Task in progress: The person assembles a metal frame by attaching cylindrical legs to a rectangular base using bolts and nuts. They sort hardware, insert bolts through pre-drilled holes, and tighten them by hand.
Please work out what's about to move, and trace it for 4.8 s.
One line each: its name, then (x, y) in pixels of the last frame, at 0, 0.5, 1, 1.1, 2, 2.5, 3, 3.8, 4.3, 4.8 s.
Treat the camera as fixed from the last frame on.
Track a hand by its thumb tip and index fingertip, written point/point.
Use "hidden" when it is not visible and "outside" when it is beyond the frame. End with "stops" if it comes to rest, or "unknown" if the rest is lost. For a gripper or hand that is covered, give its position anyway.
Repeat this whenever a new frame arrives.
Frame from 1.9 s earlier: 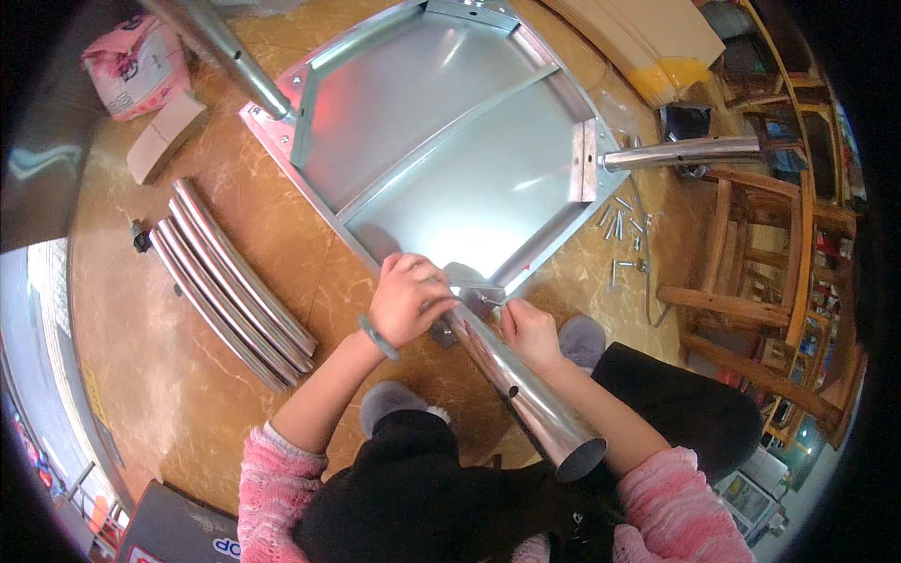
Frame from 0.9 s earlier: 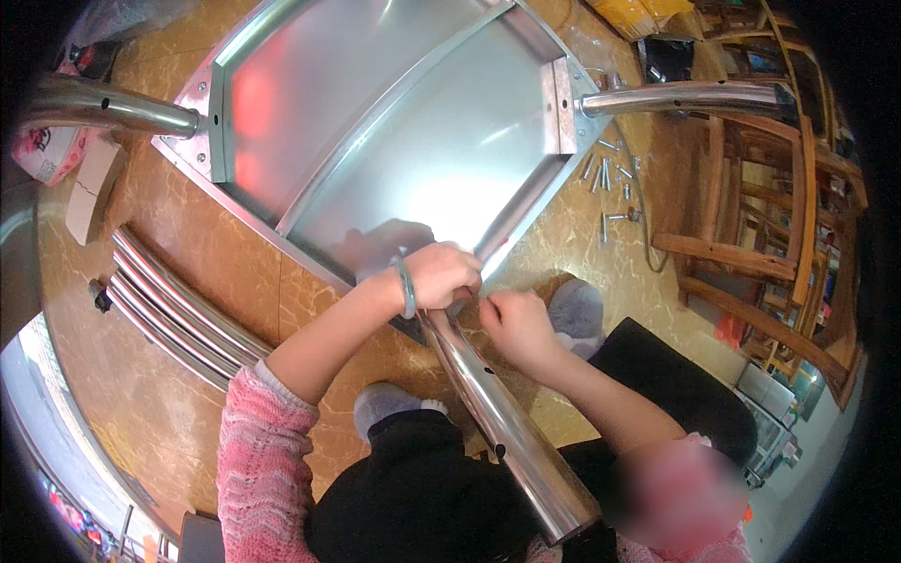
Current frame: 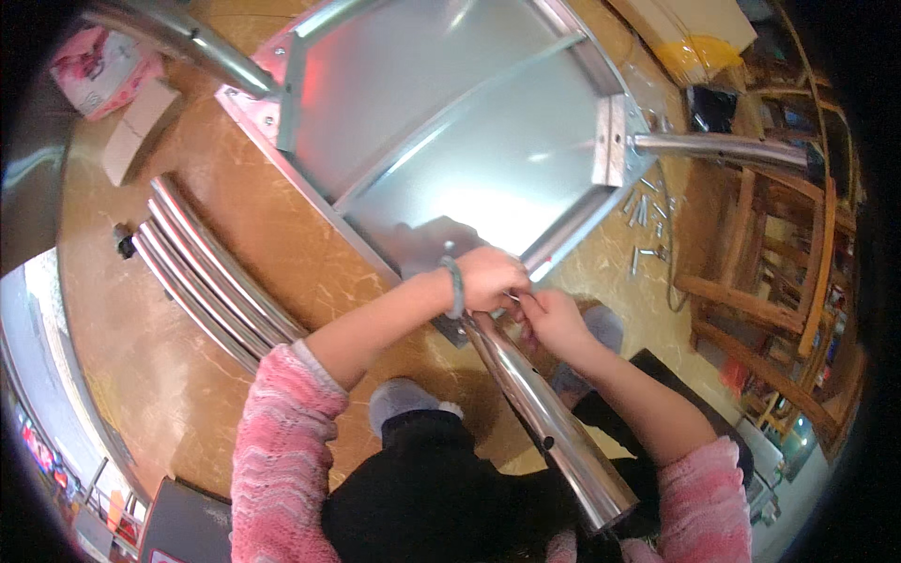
small metal hex key: (514, 297) (517, 299) (526, 307) (521, 306) (513, 295) (512, 294) (515, 296) (507, 286) (514, 290) (508, 275)
right hand: (517, 307)/(521, 322) (521, 309)/(526, 319) (524, 316)/(535, 321) (525, 319)/(540, 314) (520, 309)/(534, 307) (522, 303)/(533, 308) (511, 299)/(517, 315) (510, 295)/(525, 300) (522, 301)/(527, 311) (515, 288)/(530, 296)

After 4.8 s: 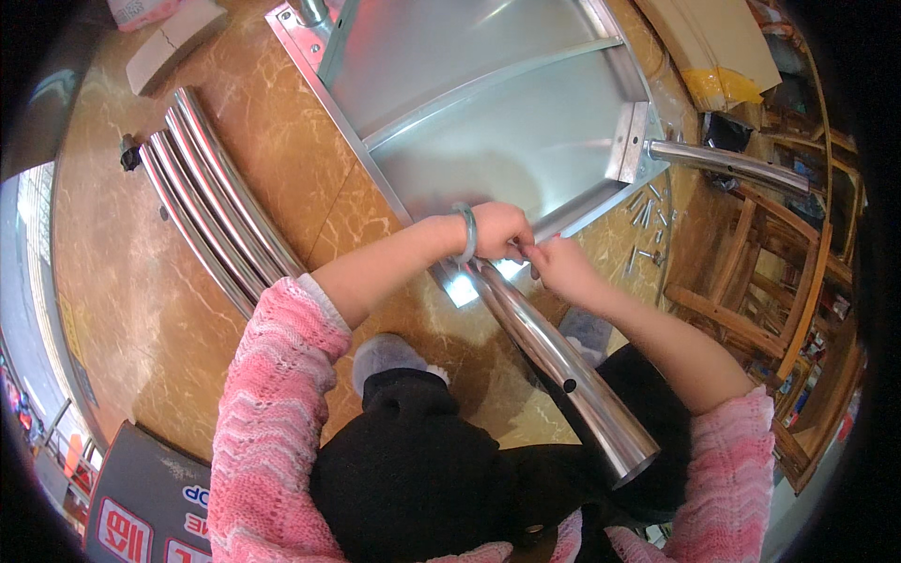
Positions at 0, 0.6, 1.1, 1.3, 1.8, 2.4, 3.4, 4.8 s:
small metal hex key: (517, 245) (530, 261) (520, 255) (517, 253) (528, 266) (514, 263) (521, 264) (521, 256)
left hand: (516, 261)/(520, 252) (516, 257)/(523, 254) (512, 252)/(521, 252) (512, 258)/(519, 253) (512, 262)/(517, 257) (510, 232)/(517, 230) (510, 264)/(516, 258) (506, 251)/(515, 254)
right hand: (522, 259)/(534, 270) (537, 270)/(542, 275) (537, 275)/(539, 268) (526, 269)/(529, 270) (538, 269)/(545, 267) (538, 290)/(539, 285) (524, 264)/(523, 280) (536, 280)/(535, 271)

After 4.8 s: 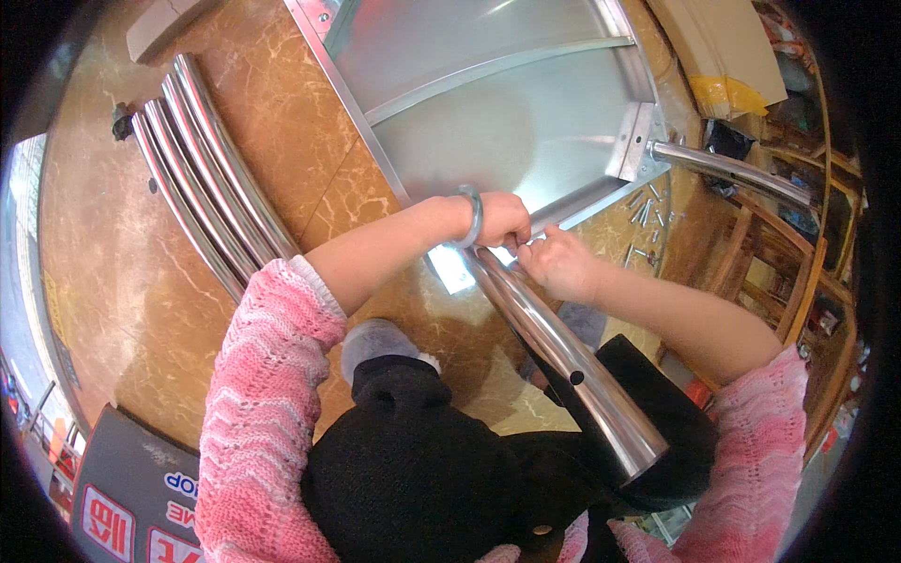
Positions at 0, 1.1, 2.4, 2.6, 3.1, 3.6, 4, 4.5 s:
small metal hex key: (520, 246) (449, 224) hidden hidden hidden hidden hidden hidden
left hand: (504, 240)/(513, 244) (412, 209)/(411, 204) (446, 228)/(446, 221) stops
right hand: (533, 271)/(533, 262) (465, 232)/(485, 233) (476, 242)/(489, 239) (495, 241)/(499, 238) (489, 240)/(492, 233) (483, 244)/(483, 242) (462, 243)/(472, 239) (469, 256)/(483, 240)

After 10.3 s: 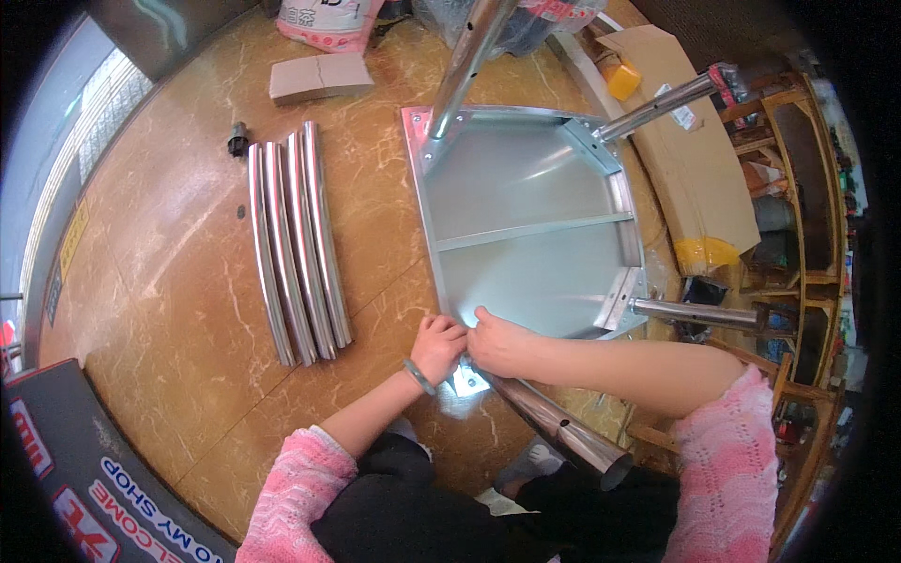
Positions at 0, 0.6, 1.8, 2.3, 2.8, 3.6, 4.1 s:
left hand: (459, 350)/(468, 341) (453, 352)/(465, 340) (459, 395)/(447, 395) (458, 394)/(459, 383) (473, 400)/(484, 390) stops
right hand: (491, 358)/(498, 352) (491, 358)/(495, 348) (504, 414)/(504, 413) (492, 406)/(496, 401) (485, 405)/(492, 390) (482, 400)/(475, 405) (474, 408)/(479, 399)

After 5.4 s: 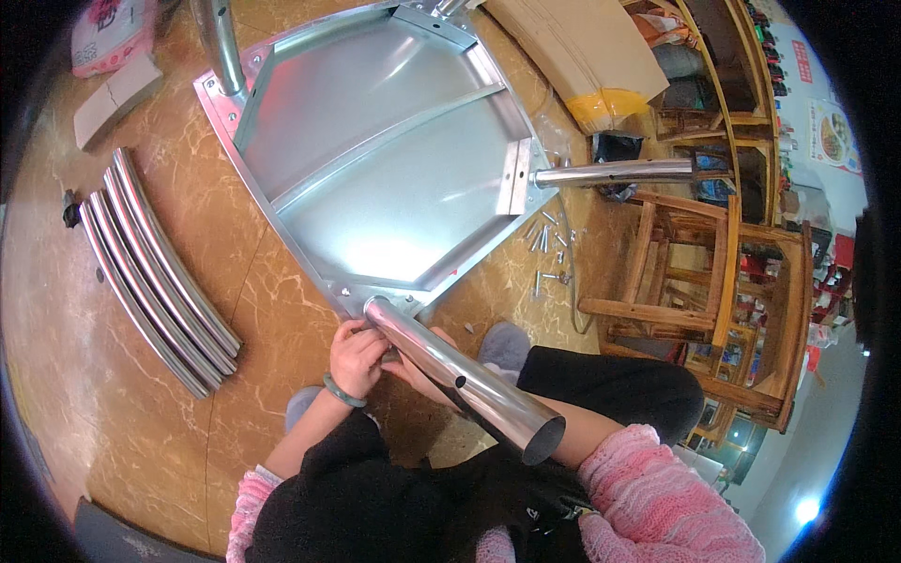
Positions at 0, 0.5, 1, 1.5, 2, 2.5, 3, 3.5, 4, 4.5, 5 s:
small metal hex key: hidden hidden hidden (391, 351) (392, 353) (403, 341) (377, 335) (381, 340) (386, 345) (396, 338) (387, 333)
right hand: (397, 361)/(402, 350) (387, 363)/(388, 341) (397, 361)/(395, 346) (398, 353)/(401, 335) (397, 361)/(397, 337) (412, 333)/(413, 348) (390, 346)/(394, 351) (383, 350)/(385, 349) (387, 354)/(390, 337) (403, 349)/(406, 333) (389, 345)/(393, 338)

